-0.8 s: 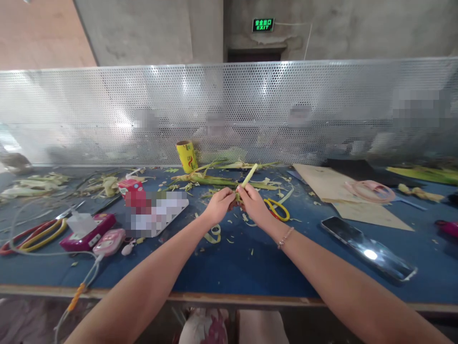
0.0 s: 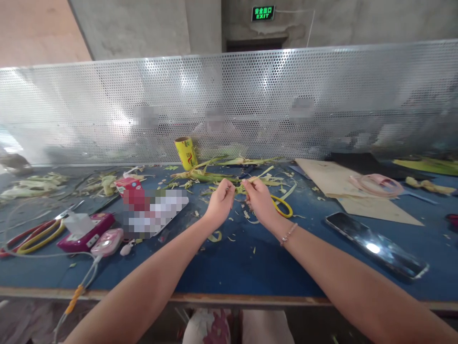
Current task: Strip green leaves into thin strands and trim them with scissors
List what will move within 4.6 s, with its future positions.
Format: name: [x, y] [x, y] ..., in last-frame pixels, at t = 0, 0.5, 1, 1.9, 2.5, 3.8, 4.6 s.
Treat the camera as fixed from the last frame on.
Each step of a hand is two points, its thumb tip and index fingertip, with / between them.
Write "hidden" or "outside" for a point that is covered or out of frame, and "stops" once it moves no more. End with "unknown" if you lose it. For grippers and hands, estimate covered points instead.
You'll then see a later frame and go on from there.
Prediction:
left hand: [234, 187]/[232, 193] [236, 187]/[233, 193] [230, 183]/[226, 190] [243, 192]/[234, 187] [237, 186]/[231, 197] [229, 182]/[229, 192] [233, 183]/[231, 193]

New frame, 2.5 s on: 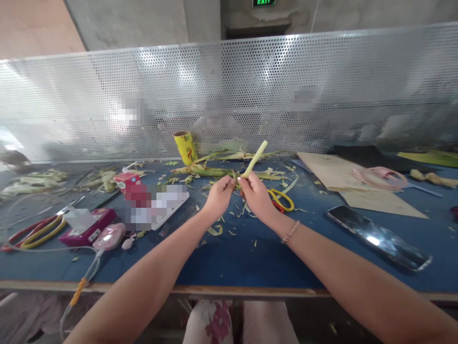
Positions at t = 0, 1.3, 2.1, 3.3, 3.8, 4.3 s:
pale green leaf strips: [239, 180] [237, 182] [239, 183] [237, 185] [242, 189] [240, 190]
left hand: [237, 180]/[231, 191] [229, 176]/[229, 186] [233, 177]/[231, 187] [236, 181]/[233, 186] [238, 184]/[238, 184] [235, 181]/[236, 181]
right hand: [240, 178]/[240, 183] [241, 172]/[245, 179] [243, 172]/[249, 182] [236, 182]/[241, 188] [237, 186]/[248, 195] [239, 177]/[240, 183]

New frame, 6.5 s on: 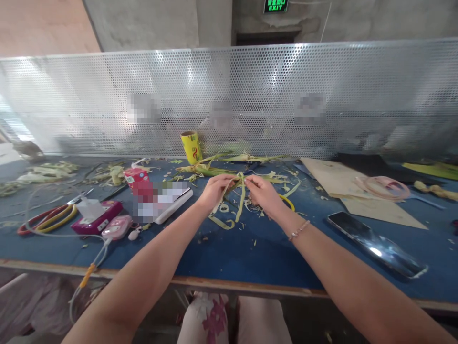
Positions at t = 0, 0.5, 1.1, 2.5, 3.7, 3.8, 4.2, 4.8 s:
pale green leaf strips: [240, 181] [242, 183] [241, 185] [236, 189] [243, 185] [242, 185] [236, 181] [237, 186]
left hand: [232, 182]/[237, 179] [239, 182]/[238, 179] [228, 189]/[238, 188] [237, 181]/[230, 189] [243, 187]/[238, 190] [243, 190]/[239, 191] [235, 178]/[231, 182] [235, 184]/[231, 187]

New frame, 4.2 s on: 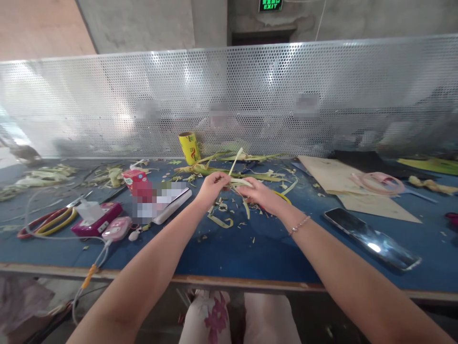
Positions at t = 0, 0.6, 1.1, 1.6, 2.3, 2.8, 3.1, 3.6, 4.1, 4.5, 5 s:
pale green leaf strips: [234, 181] [235, 185] [240, 193] [239, 191] [236, 185] [237, 188] [234, 195] [238, 198] [238, 194] [233, 184] [236, 183]
left hand: [233, 177]/[229, 181] [233, 183]/[229, 186] [241, 196]/[239, 197] [235, 186]/[232, 189] [233, 179]/[228, 183] [234, 192]/[232, 195] [240, 196]/[235, 199] [242, 188]/[238, 200] [246, 193]/[241, 202] [236, 180]/[230, 184] [236, 190]/[235, 192]
right hand: [237, 188]/[239, 185] [248, 177]/[250, 180] [241, 188]/[236, 183] [256, 174]/[254, 175] [240, 187]/[242, 183] [241, 187]/[239, 182] [236, 191]/[232, 190] [238, 184]/[237, 199] [239, 181]/[237, 182] [241, 180]/[246, 190] [232, 188]/[246, 194]

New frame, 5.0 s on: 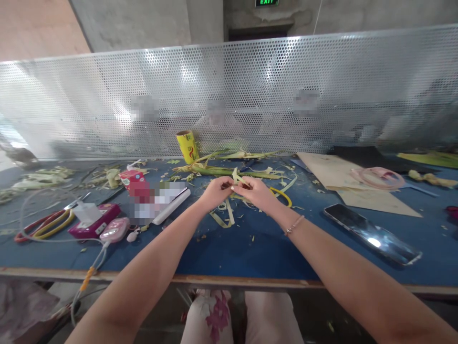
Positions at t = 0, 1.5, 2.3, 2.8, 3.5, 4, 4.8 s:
left hand: [235, 189]/[234, 191] [233, 182]/[232, 179] [233, 178]/[230, 180] [236, 179]/[233, 182] [233, 179]/[229, 184] [226, 174]/[222, 180] [214, 169]/[214, 174]
right hand: [231, 186]/[244, 192] [239, 183]/[248, 188] [239, 174]/[243, 180] [244, 174]/[239, 172] [243, 177]/[242, 162] [235, 180]/[232, 164] [249, 174]/[248, 157]

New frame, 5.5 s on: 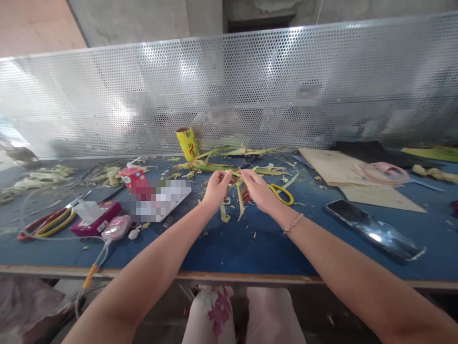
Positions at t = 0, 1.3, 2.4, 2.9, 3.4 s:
pale green leaf strips: [237, 179] [235, 179] [228, 179] [237, 180] [226, 179]
left hand: [231, 169]/[229, 177] [238, 178]/[233, 180] [222, 172]/[217, 175] [229, 175]/[223, 177] [214, 172]/[212, 173]
right hand: [240, 171]/[234, 172] [231, 185]/[229, 176] [236, 178]/[230, 176] [246, 168]/[240, 173] [239, 173]/[232, 175]

